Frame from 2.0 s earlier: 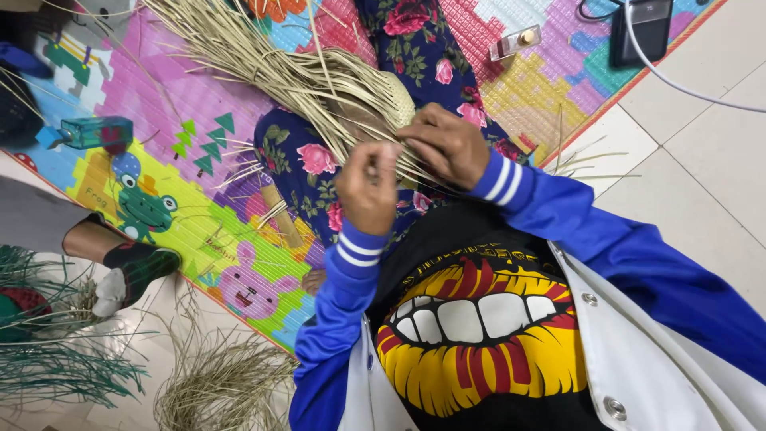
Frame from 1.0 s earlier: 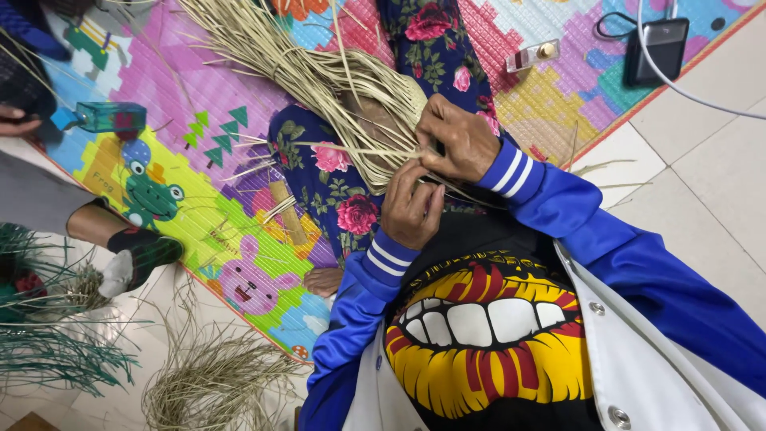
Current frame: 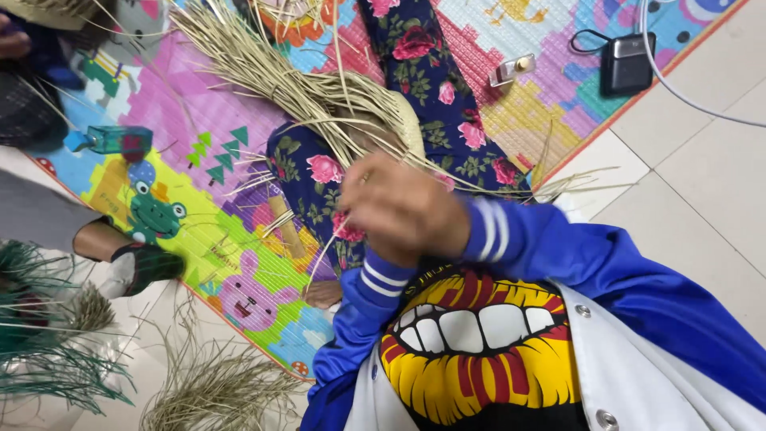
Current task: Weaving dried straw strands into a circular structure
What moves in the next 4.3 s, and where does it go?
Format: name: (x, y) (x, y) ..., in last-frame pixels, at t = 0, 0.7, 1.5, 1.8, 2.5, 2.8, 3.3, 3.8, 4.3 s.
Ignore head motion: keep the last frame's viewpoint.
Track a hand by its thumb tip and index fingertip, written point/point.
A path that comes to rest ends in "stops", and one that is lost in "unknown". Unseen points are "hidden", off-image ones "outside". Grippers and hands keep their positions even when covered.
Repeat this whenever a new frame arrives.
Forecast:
partly woven straw basket on a wooden form: (365, 122) (367, 124) (364, 123) (350, 128) (353, 137) (343, 128) (365, 124) stops
left hand: (371, 184)/(364, 169) (381, 195)/(373, 203) (355, 195)/(353, 194) (282, 135)/(276, 134) (299, 201)/(295, 193) (294, 203)/(289, 193) (365, 160)/(356, 147) (362, 153)/(343, 133) (369, 156)/(361, 147)
right hand: (349, 199)/(348, 201) (409, 148)/(414, 145) (358, 199)/(352, 191) (358, 205)/(361, 199) (358, 216)/(369, 208) (342, 209)/(354, 201) (428, 118)/(432, 116) (429, 181)/(433, 169) (406, 170)/(417, 156)

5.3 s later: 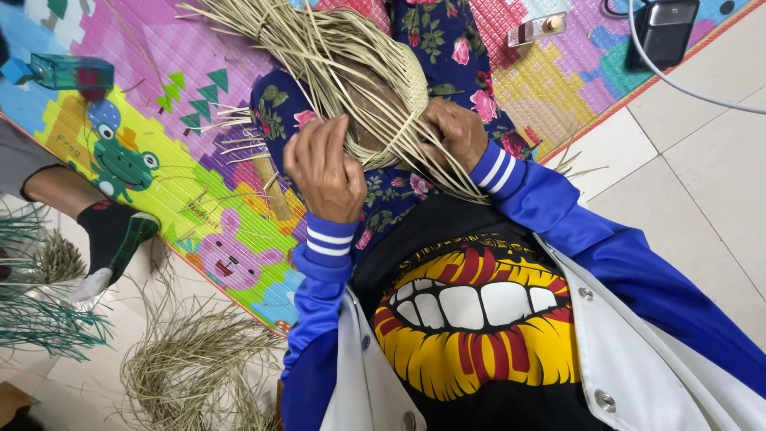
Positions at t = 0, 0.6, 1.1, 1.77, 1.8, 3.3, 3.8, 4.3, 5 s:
partly woven straw basket on a wooden form: (369, 91) (369, 85) (366, 86) (366, 82) (365, 83) (368, 91) (358, 86) (358, 84) (353, 81)
left hand: (341, 154)/(343, 113) (385, 96)/(350, 86) (403, 76)/(376, 92) (386, 88)/(385, 87) (387, 86)/(385, 81) (386, 140)/(352, 106) (398, 139)/(388, 135) (388, 141)/(389, 136) (388, 137)/(381, 125)
right hand: (405, 139)/(426, 131) (406, 138)/(423, 129) (411, 136)/(409, 96) (411, 133)/(406, 98) (411, 132)/(406, 98) (396, 149)/(388, 142) (407, 156)/(389, 99) (399, 155)/(386, 136) (394, 152)/(391, 135)

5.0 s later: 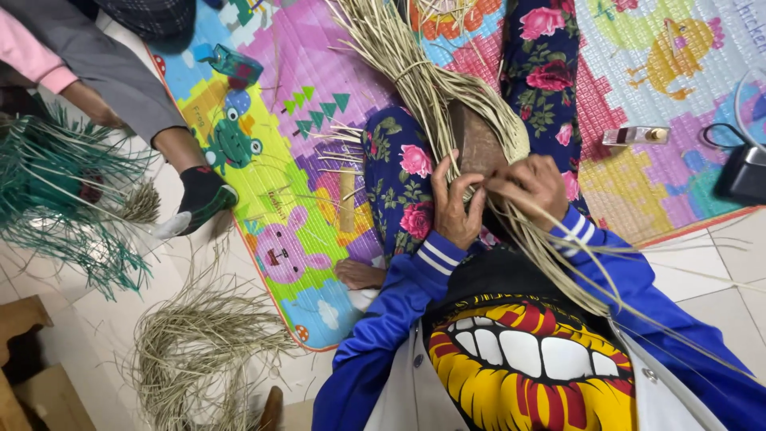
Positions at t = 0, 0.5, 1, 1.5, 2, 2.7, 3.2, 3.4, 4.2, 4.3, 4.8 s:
left hand: (483, 187)/(481, 175) (483, 181)/(484, 175) (485, 189)/(481, 176) (480, 189)/(489, 185) (486, 190)/(483, 175) (490, 189)/(488, 171) (493, 187)/(488, 170) (496, 187)/(495, 175) (499, 181)/(491, 171) (498, 182)/(491, 171) (505, 181)/(500, 171)
right hand: (488, 198)/(487, 185) (494, 195)/(492, 189) (489, 184)/(492, 175) (495, 195)/(495, 188) (494, 181)/(491, 173) (497, 183)/(496, 178) (490, 185)/(494, 178) (496, 188)/(497, 179) (499, 186)/(496, 178) (500, 190)/(500, 182) (503, 186)/(504, 181)

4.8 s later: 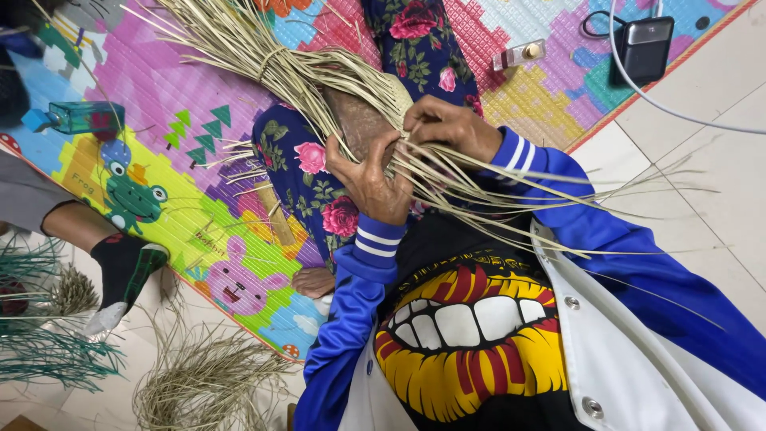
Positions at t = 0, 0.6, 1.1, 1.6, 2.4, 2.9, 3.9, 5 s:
partly woven straw basket on a wooden form: (356, 116) (355, 120) (369, 117) (369, 124) (374, 109) (372, 110) (367, 119) (362, 122)
left hand: (404, 148)/(395, 140) (405, 147)/(386, 131) (420, 127)/(414, 119) (343, 89)/(353, 76) (313, 80)/(337, 73) (315, 76)/(338, 71) (310, 85)/(336, 80) (312, 90)/(336, 83)
right hand: (409, 150)/(410, 142) (414, 139)/(421, 135) (425, 232)/(416, 207) (571, 216)/(568, 223) (425, 112)/(429, 85) (421, 115)/(398, 110) (416, 143)/(416, 120) (395, 126)/(405, 126)

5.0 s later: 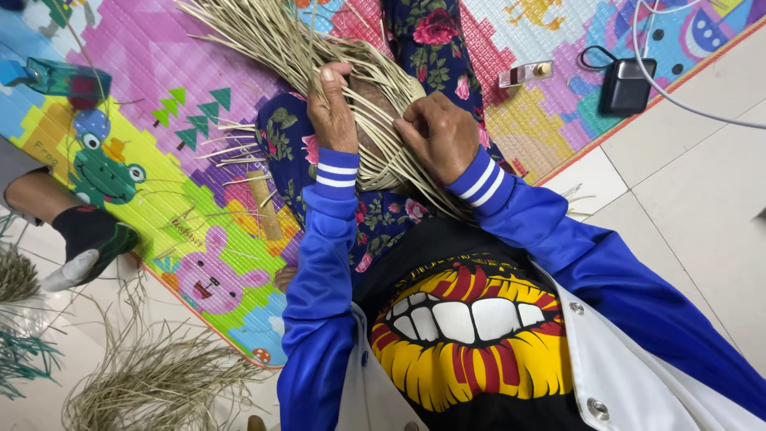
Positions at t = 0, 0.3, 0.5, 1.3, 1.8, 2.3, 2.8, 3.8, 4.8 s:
left hand: (326, 74)/(348, 72) (325, 75)/(345, 70) (323, 73)/(332, 64) (437, 176)/(436, 152) (438, 173)/(436, 163) (435, 171)/(434, 160) (428, 166)/(428, 160) (432, 167)/(431, 163) (431, 162)/(426, 157)
right hand: (404, 122)/(414, 123) (410, 125)/(408, 104) (411, 126)/(404, 109) (406, 124)/(411, 121) (402, 124)/(406, 120) (436, 129)/(424, 105) (427, 105)/(436, 103) (398, 118)/(416, 109) (570, 53)/(565, 44)

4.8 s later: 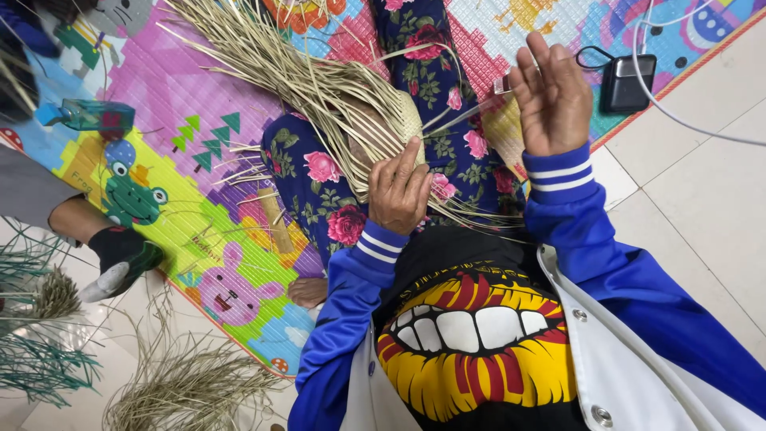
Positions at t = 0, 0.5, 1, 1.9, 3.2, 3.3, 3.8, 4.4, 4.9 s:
partly woven straw basket on a wooden form: (367, 129) (368, 124) (365, 126) (365, 121) (366, 127) (366, 125) (368, 114) stops
left hand: (430, 171)/(425, 166) (403, 173)/(412, 165) (414, 170)/(418, 156) (405, 142)/(393, 141) (356, 196)/(353, 199) (356, 197)/(354, 198) (308, 170)/(304, 166) (237, 155)/(238, 153) (275, 206)/(273, 202)
right hand: (558, 58)/(554, 48) (375, 153)/(376, 148) (411, 144)/(408, 131) (409, 141)/(409, 134) (399, 139)/(405, 138) (389, 147)/(395, 145) (338, 185)/(351, 181) stops

